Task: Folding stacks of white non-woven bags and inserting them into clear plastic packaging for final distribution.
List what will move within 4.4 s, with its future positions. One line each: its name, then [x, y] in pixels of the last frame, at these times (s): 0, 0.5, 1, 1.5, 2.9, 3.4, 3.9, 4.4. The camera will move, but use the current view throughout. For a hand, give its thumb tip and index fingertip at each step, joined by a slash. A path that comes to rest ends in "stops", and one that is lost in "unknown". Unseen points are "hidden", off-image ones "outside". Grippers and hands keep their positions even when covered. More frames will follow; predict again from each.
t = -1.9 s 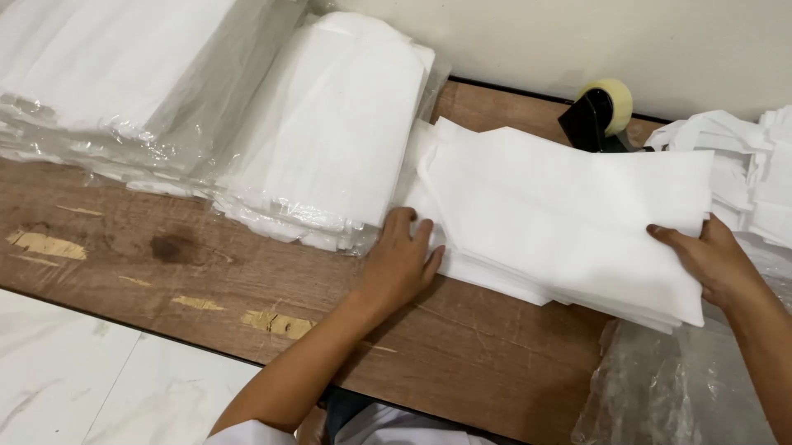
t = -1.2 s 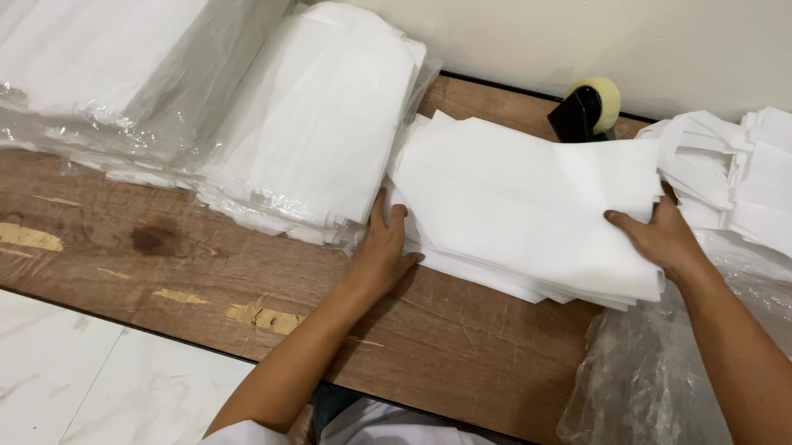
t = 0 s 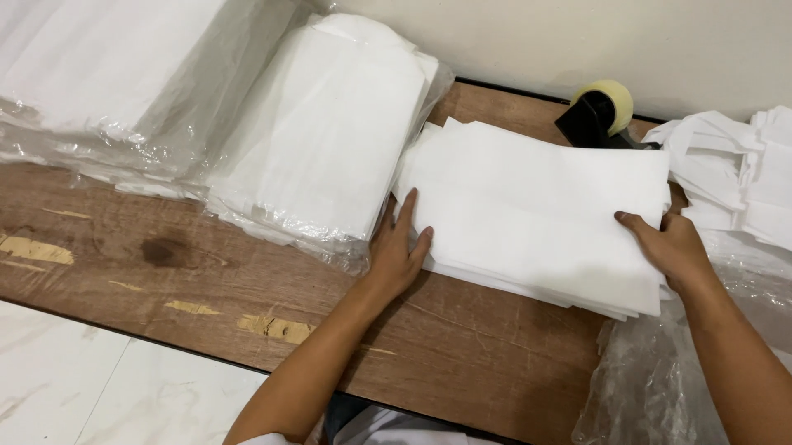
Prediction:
clear plastic packaging bag: [693, 371] [693, 371] [693, 371] [693, 371] [693, 371] [693, 371] outside outside
left hand: [429, 229]/[413, 190] [425, 223]/[404, 185] [436, 226]/[410, 190] [440, 277]/[432, 205] [461, 310]/[442, 237] [599, 347]/[642, 338] [609, 444]/[653, 410] [665, 394]/[679, 355]
right hand: [622, 215]/[635, 224] [625, 228]/[692, 178] [605, 252]/[653, 199] [596, 336]/[599, 254] [621, 327]/[630, 250] [703, 365]/[755, 369] [754, 404]/[749, 412] outside

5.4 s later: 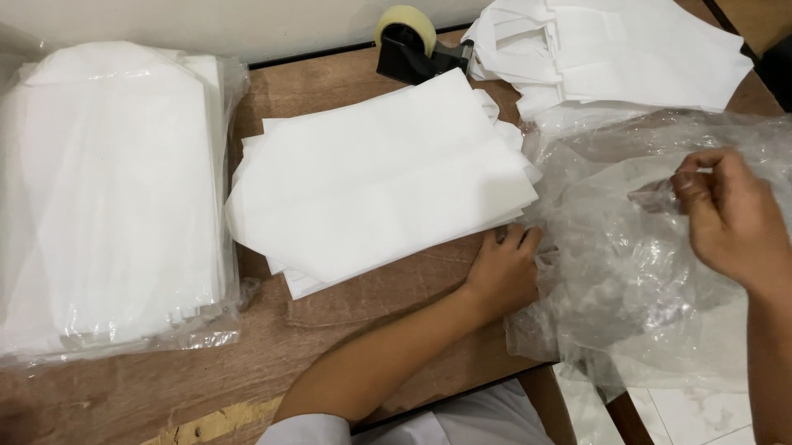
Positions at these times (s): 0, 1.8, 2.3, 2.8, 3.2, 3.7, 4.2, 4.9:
clear plastic packaging bag: [674, 247] hidden hidden [400, 155] [311, 170] [117, 231] [222, 230] [56, 283]
left hand: [528, 271]/[528, 263] [542, 286]/[571, 276] [541, 304]/[528, 301] [342, 45]/[332, 78] outside outside [136, 297]/[145, 241] outside

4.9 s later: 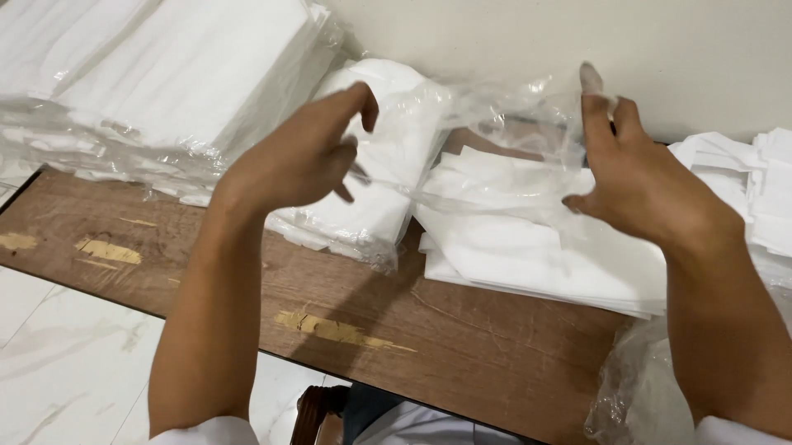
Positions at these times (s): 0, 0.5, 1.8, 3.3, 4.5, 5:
stack of white non-woven bags: [551, 235] [551, 235] [551, 235] [549, 241] [579, 238] [602, 238]
clear plastic packaging bag: [470, 148] [336, 22] [389, 98] [402, 156] [451, 152] [436, 162]
left hand: [342, 139]/[364, 135] [81, 10]/[67, 65] [322, 171]/[306, 184] [493, 297]/[466, 282] [518, 281]/[505, 269] [549, 262]/[546, 259]

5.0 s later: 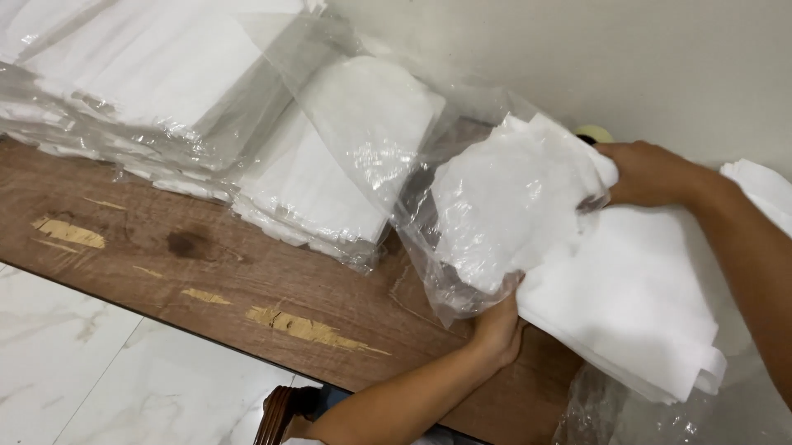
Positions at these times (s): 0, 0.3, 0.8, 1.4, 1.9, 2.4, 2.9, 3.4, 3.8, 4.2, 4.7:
stack of white non-woven bags: [575, 253] [560, 252] [559, 239] [562, 242] [566, 234] [580, 208] [578, 209] [609, 231] [637, 251] [668, 273] [649, 271]
clear plastic packaging bag: [421, 167] [387, 197] [374, 221] [381, 220] [380, 222] [421, 199] [405, 209] [444, 171] [460, 161] [465, 152] [470, 152]
left hand: [524, 273]/[521, 271] [511, 250]/[514, 257] [556, 244]/[549, 250] [560, 282]/[545, 268] [551, 295]/[542, 257] [577, 395]/[581, 398] [382, 315]/[485, 281] [460, 221]/[489, 174] [521, 141]/[540, 89] [572, 160]/[570, 128] [509, 206]/[490, 190]
right hand: [579, 212]/[575, 175] [541, 241]/[538, 190] [554, 281]/[528, 209] [554, 278]/[527, 205] [561, 255]/[526, 202] [566, 233]/[533, 176] [566, 230]/[537, 169] unknown

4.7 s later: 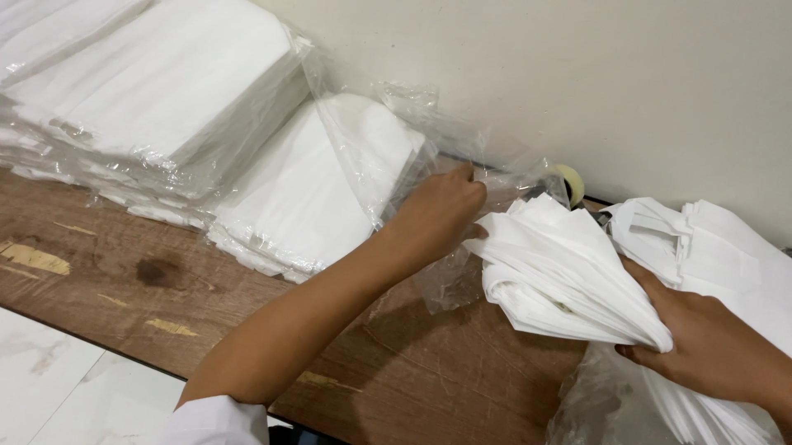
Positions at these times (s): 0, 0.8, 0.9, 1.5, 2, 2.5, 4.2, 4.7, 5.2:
stack of white non-woven bags: [613, 303] [576, 302] [564, 299] [554, 228] [599, 212] [535, 222] [493, 253] stops
clear plastic packaging bag: [439, 185] [486, 207] [487, 208] [570, 224] [617, 233] [556, 248] [500, 265] stops
left hand: [479, 237]/[460, 221] [596, 268]/[603, 241] [607, 279]/[622, 262] [694, 423]/[708, 411] [576, 284]/[520, 204] [505, 303]/[479, 280] [460, 369]/[453, 335] [447, 374]/[456, 374] [451, 375]/[464, 374]
right hand: [621, 351]/[610, 250] [558, 324]/[576, 257] [547, 317]/[568, 250] [552, 229]/[579, 192] [629, 199]/[622, 200] [526, 189]/[532, 177] [502, 342]/[473, 300] [485, 363]/[476, 313] [467, 358]/[471, 305]

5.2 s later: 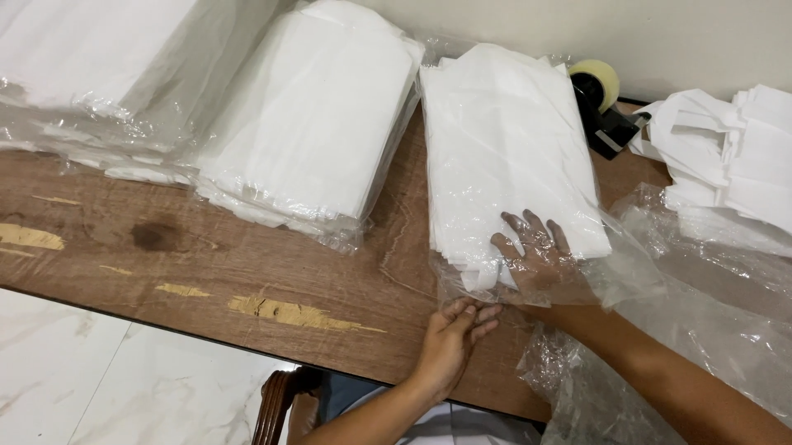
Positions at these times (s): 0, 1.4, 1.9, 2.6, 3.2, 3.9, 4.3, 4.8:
stack of white non-woven bags: [510, 167] [501, 155] [495, 154] [500, 182] [501, 178] [498, 169] stops
clear plastic packaging bag: [520, 183] [513, 179] [505, 180] [511, 201] [512, 199] [507, 185] [502, 181] [504, 175]
left hand: [474, 307]/[488, 305] [463, 362]/[443, 354] [438, 304]/[430, 260] [438, 312]/[427, 293] [449, 295]/[429, 230] [430, 276]/[425, 239] [426, 273]/[422, 247] [431, 268]/[424, 229]
right hand: [489, 288]/[491, 233] [492, 219]/[492, 216] [489, 273]/[483, 225] [497, 289]/[496, 245] [536, 310]/[530, 242] [539, 293]/[532, 237] [540, 295]/[535, 234] [531, 284]/[537, 233]

